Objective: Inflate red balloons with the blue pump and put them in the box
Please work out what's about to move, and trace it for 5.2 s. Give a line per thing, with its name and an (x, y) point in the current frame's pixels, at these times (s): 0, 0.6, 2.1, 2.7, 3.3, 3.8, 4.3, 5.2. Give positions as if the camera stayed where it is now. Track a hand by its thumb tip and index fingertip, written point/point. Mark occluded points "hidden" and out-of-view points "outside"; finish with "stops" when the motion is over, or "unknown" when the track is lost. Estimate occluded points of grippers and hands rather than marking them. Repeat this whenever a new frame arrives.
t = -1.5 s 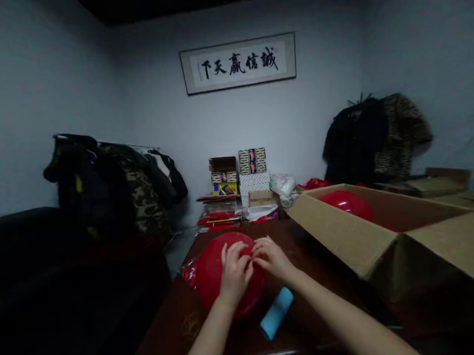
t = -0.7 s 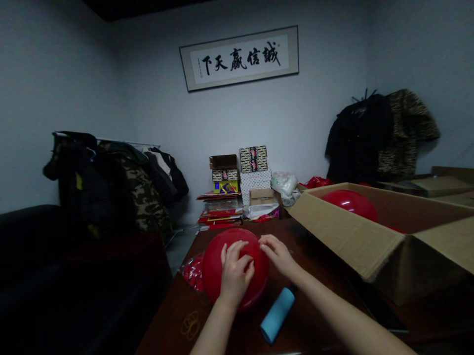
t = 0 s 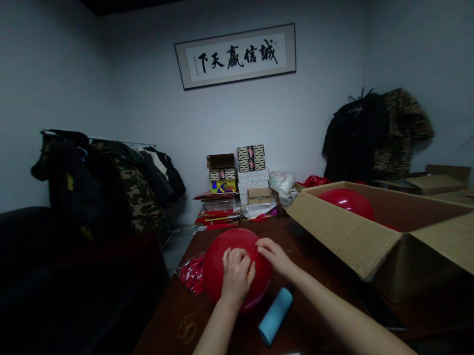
large red balloon: (237, 270) (235, 265) (236, 268) (236, 268) (238, 271) (234, 271) (258, 257) (251, 254)
left hand: (250, 263)/(253, 263) (244, 260)/(247, 258) (244, 264)/(248, 262) (241, 264)/(244, 262) (245, 268)/(248, 266) (246, 267)/(249, 265) (244, 265)/(248, 267) (242, 261)/(243, 264)
right hand: (260, 248)/(259, 251) (256, 258)/(255, 260) (259, 257)/(258, 260) (262, 261)/(266, 261) (260, 243)/(264, 257) (250, 269)/(248, 254) (250, 265)/(249, 264) (246, 260)/(246, 263)

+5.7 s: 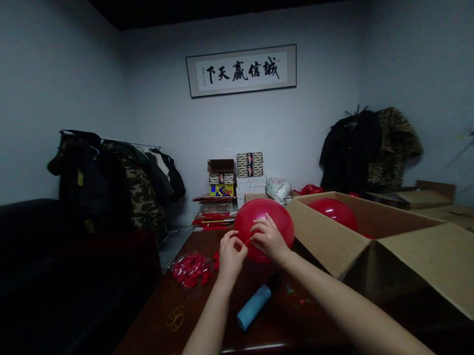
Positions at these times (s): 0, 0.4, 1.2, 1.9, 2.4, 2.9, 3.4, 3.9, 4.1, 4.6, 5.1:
large red balloon: (264, 231) (270, 235) (262, 235) (284, 205) (299, 197) (316, 182) (336, 177) (353, 187) (354, 191) (370, 202) (382, 201)
left hand: (242, 246)/(244, 249) (251, 240)/(253, 242) (262, 241)/(263, 241) (276, 241)/(279, 244) (291, 232)/(293, 227) (319, 216)/(321, 217) (351, 211)/(353, 213) (367, 215)/(369, 217) (374, 222)/(372, 222) (358, 217)/(358, 217) (329, 221)/(328, 218)
right hand: (252, 242)/(250, 243) (266, 237)/(265, 236) (266, 239)/(263, 241) (284, 235)/(275, 229) (295, 229)/(288, 228) (327, 213)/(320, 194) (369, 207)/(367, 179) (387, 214)/(379, 189) (395, 218)/(378, 196) (391, 206)/(392, 189) (361, 207)/(361, 190)

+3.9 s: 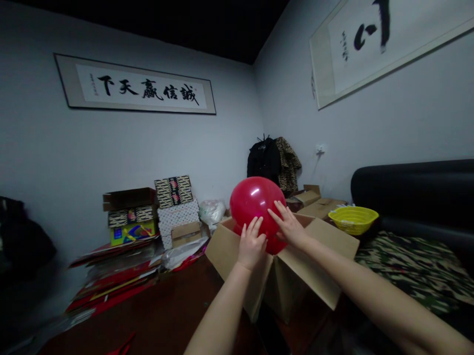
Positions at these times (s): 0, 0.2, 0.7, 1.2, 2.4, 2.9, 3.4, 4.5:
large red balloon: (258, 208) (260, 211) (273, 219) (280, 217) (288, 217) stops
left hand: (265, 238)/(267, 240) (272, 243)/(271, 243) (261, 241)/(262, 240) (238, 255)/(239, 250) outside outside outside outside
right hand: (280, 230)/(269, 210) (286, 232)/(271, 216) (281, 223)/(279, 207) (259, 232)/(256, 215) outside outside outside outside

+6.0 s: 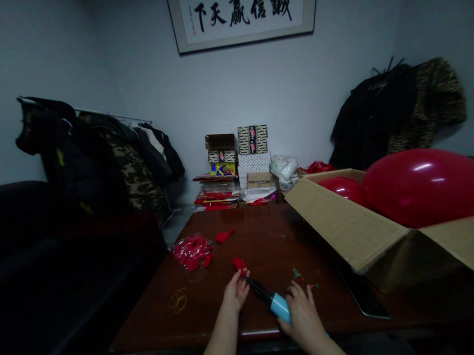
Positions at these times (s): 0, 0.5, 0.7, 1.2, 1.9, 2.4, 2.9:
small red balloon: (239, 265) (238, 265) (238, 265) (240, 267) (247, 259) (256, 257) (258, 252)
blue hand pump: (281, 308) (280, 311) (281, 313) (274, 310) (277, 305) (283, 300) (281, 298)
left hand: (241, 271)/(242, 270) (242, 271)/(241, 270) (242, 271)/(241, 270) (247, 270)/(249, 270) (254, 255)/(256, 260) (260, 259)/(260, 256) (260, 250)/(262, 256)
right hand: (282, 320)/(284, 301) (280, 323)/(282, 304) (281, 325)/(283, 305) (270, 319)/(276, 300) (266, 298)/(276, 289) (277, 296)/(284, 288) (274, 292)/(283, 285)

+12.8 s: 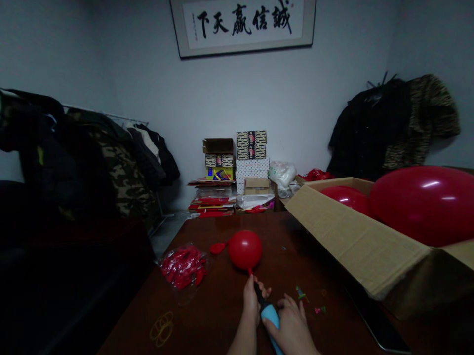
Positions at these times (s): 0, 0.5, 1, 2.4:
blue hand pump: (271, 320) (277, 334) (283, 348) (278, 336)

